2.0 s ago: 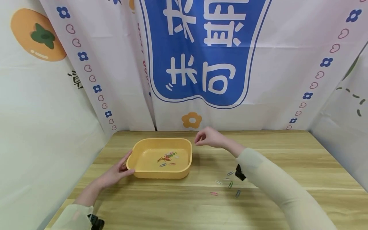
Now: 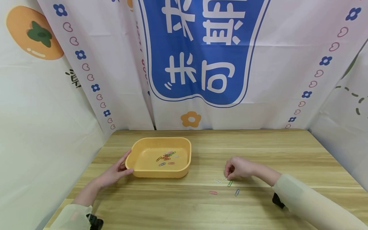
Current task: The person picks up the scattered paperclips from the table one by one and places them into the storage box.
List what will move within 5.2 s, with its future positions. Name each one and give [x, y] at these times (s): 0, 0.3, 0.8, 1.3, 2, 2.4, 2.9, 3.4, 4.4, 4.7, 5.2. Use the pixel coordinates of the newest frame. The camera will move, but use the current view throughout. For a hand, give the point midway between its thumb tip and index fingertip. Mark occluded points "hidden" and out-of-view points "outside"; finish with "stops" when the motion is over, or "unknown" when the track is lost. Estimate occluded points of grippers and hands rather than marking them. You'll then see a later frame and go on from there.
white paperclip: [226, 178] [226, 178] [226, 178] [225, 179] [217, 164] [208, 159] [194, 151] [178, 148] [162, 148] [161, 150] [162, 152]
right hand: [222, 178] [223, 178] [222, 178] [222, 178] [213, 165] [204, 159] [190, 151] [174, 148] [157, 148] [156, 150] [157, 151]

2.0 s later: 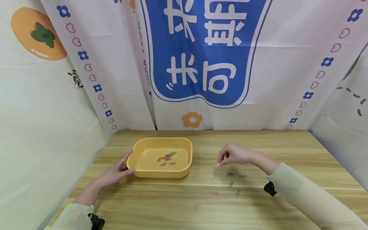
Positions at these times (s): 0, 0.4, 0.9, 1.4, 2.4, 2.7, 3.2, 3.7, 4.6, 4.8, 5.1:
white paperclip: [218, 165] [209, 159] [195, 151] [180, 148] [164, 148] [162, 150] [163, 152] hidden hidden hidden hidden
right hand: [214, 165] [205, 159] [191, 151] [176, 148] [159, 148] [158, 150] [159, 152] [161, 150] [187, 150] [197, 153] [214, 158]

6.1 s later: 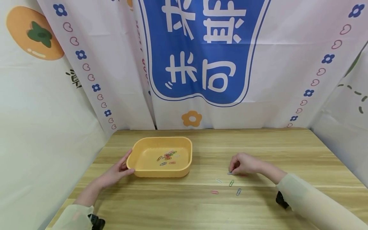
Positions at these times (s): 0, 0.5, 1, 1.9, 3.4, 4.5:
blue paperclip: [231, 172] [230, 173] [225, 165] [206, 150] [167, 147] [165, 152]
right hand: [226, 173] [226, 173] [221, 164] [201, 150] [162, 147] [159, 151]

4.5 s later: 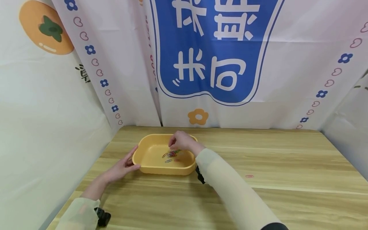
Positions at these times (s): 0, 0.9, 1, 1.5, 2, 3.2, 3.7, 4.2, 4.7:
pink paperclip: [249, 176] [249, 176] [249, 176] [249, 176] [249, 176] [250, 177] [249, 176] [242, 167] [224, 156]
right hand: [165, 148] [191, 146] [196, 149] [226, 167] [243, 175] [246, 177] [245, 177] [237, 166] [219, 155]

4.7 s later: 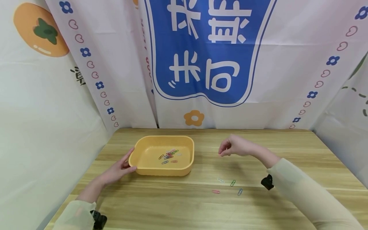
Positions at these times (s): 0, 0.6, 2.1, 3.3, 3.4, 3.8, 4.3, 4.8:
pink paperclip: [220, 156] [198, 146] [170, 151] hidden hidden hidden hidden hidden
right hand: [215, 155] [193, 145] [164, 149] [178, 144] [182, 144] [200, 156] [215, 172] [218, 180]

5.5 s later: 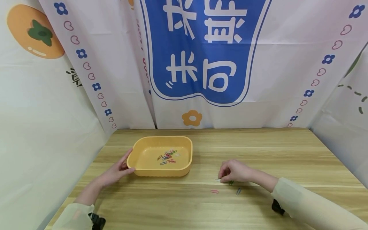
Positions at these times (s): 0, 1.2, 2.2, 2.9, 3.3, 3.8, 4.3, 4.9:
white paperclip: [219, 180] [217, 181] [210, 169] [196, 149] [184, 142] [173, 141] [170, 144] hidden
right hand: [215, 180] [214, 180] [207, 170] [192, 149] [181, 142] [169, 141] [166, 144] [166, 147]

